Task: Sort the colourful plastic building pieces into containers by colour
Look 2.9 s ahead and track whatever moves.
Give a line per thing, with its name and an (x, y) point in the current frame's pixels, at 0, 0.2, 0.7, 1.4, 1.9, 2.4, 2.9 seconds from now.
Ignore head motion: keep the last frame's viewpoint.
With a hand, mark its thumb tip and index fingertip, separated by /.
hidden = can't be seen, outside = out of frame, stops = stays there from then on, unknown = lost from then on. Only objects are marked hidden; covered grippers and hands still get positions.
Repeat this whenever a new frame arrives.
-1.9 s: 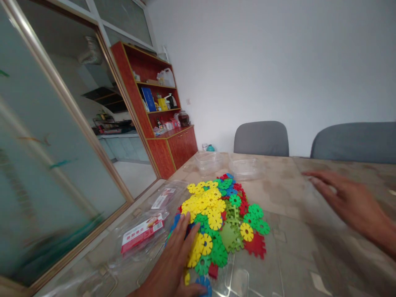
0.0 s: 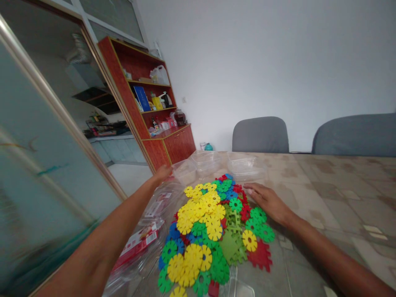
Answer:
pile of colourful plastic building pieces: (213, 233) (213, 233) (214, 234) (233, 264) (261, 278) (237, 274) (256, 271)
left hand: (177, 164)/(176, 163) (178, 172)/(178, 170) (205, 189)/(203, 194) (245, 223)/(237, 203) outside/(251, 243) outside/(184, 280) outside/(219, 268)
right hand: (248, 190)/(240, 189) (242, 185)/(234, 186) (212, 185)/(211, 180) (237, 206)/(234, 205) (314, 261)/(293, 243) (203, 226)/(198, 224) (201, 251)/(194, 245)

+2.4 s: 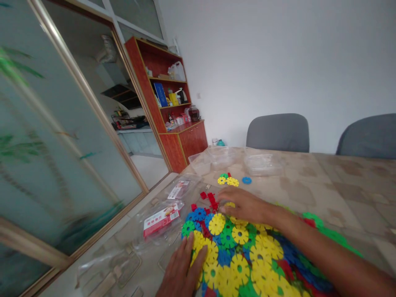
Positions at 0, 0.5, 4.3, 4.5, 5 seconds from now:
pile of colourful plastic building pieces: (251, 252) (268, 254) (335, 266) (324, 289) (306, 281)
left hand: (199, 278)/(203, 251) (230, 294)/(233, 248) outside (297, 268)/(295, 228) outside/(249, 256)
right hand: (221, 209)/(215, 207) (217, 230)/(211, 226) outside/(334, 258) outside (359, 249)/(334, 233)

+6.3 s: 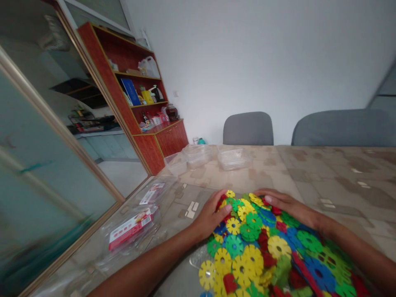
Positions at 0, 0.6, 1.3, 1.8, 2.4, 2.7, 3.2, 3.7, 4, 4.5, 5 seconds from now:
clear plastic container: (233, 158) (233, 158) (233, 158) (233, 158) (233, 158) (233, 156) (235, 160) (232, 159) (225, 158) (245, 161) (258, 164)
clear plastic container: (233, 162) (233, 162) (233, 162) (233, 162) (233, 162) (233, 160) (235, 163) (232, 163) (225, 162) (244, 166) (254, 171)
pile of colourful plastic building pieces: (269, 247) (272, 258) (275, 265) (270, 260) (270, 244) stops
left hand: (230, 205)/(227, 192) (250, 201)/(253, 194) (243, 216)/(249, 209) (253, 202)/(256, 188) (233, 182)/(238, 177) (228, 169)/(227, 163) (233, 168)/(232, 164) (229, 175)/(230, 177) (221, 162)/(219, 158) (233, 172)/(235, 151) (250, 183)/(243, 154)
right hand: (264, 197)/(253, 198) (283, 199)/(271, 194) outside outside/(269, 273) (288, 207)/(276, 202) (258, 182)/(255, 179) (268, 181)/(260, 178) (238, 166)/(236, 158) (226, 168)/(226, 162) (249, 164)/(250, 160) (268, 159)/(268, 163)

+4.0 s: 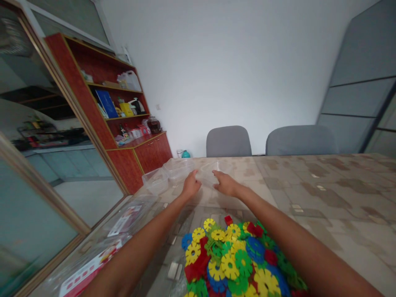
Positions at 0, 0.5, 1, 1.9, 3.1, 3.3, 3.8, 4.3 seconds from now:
clear plastic container: (207, 172) (226, 173) (237, 176) (281, 185) (280, 186) (279, 186) (283, 187) (279, 186)
clear plastic container: (207, 176) (225, 178) (235, 183) (254, 179) (251, 184) (251, 184) (251, 185) (247, 182)
left hand: (204, 176)/(201, 171) (215, 186)/(216, 164) (232, 196)/(224, 166) (250, 189)/(249, 184) (247, 198)/(247, 195) (248, 200)/(247, 196) (247, 200)/(248, 195) (241, 190)/(239, 190)
right hand: (209, 182)/(208, 175) (230, 176)/(230, 172) (245, 171)/(246, 174) (299, 193)/(292, 192) unknown

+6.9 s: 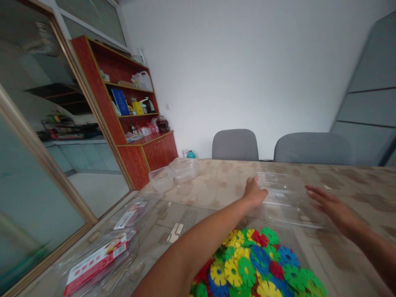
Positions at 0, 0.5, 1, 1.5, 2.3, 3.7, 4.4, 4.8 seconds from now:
clear plastic container: (161, 180) (161, 180) (161, 180) (161, 180) (161, 180) (173, 174) (197, 185) (200, 185)
clear plastic container: (184, 168) (183, 167) (195, 155) (220, 174) (228, 176) stops
clear plastic container: (184, 173) (184, 173) (184, 173) (184, 173) (188, 168) (232, 195) stops
left hand: (267, 185)/(262, 178) (187, 168)/(186, 163) (192, 167)/(191, 163) (213, 180)/(213, 175) (195, 167)/(192, 162) (176, 180)/(175, 176) (188, 195)/(191, 198) (200, 191)/(203, 192)

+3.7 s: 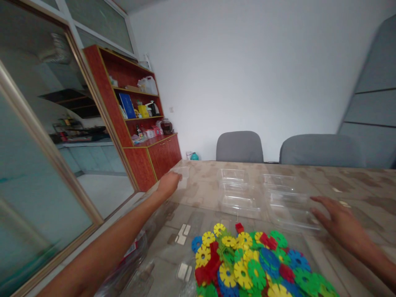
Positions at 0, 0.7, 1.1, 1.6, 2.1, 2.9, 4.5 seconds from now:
clear plastic container: (179, 176) (203, 187) (206, 188) stops
pile of colourful plastic building pieces: (255, 265) (255, 265) (255, 265) (255, 265) (255, 265) outside outside
left hand: (182, 183)/(181, 178) (194, 197)/(198, 200) (206, 193)/(210, 194) (225, 186)/(224, 182) (227, 182)/(225, 179) (221, 257)/(230, 238) outside
right hand: (313, 208)/(308, 201) (313, 208)/(307, 202) (314, 202)/(310, 198) (300, 195)/(295, 191) (298, 193)/(295, 190) outside/(353, 266) outside

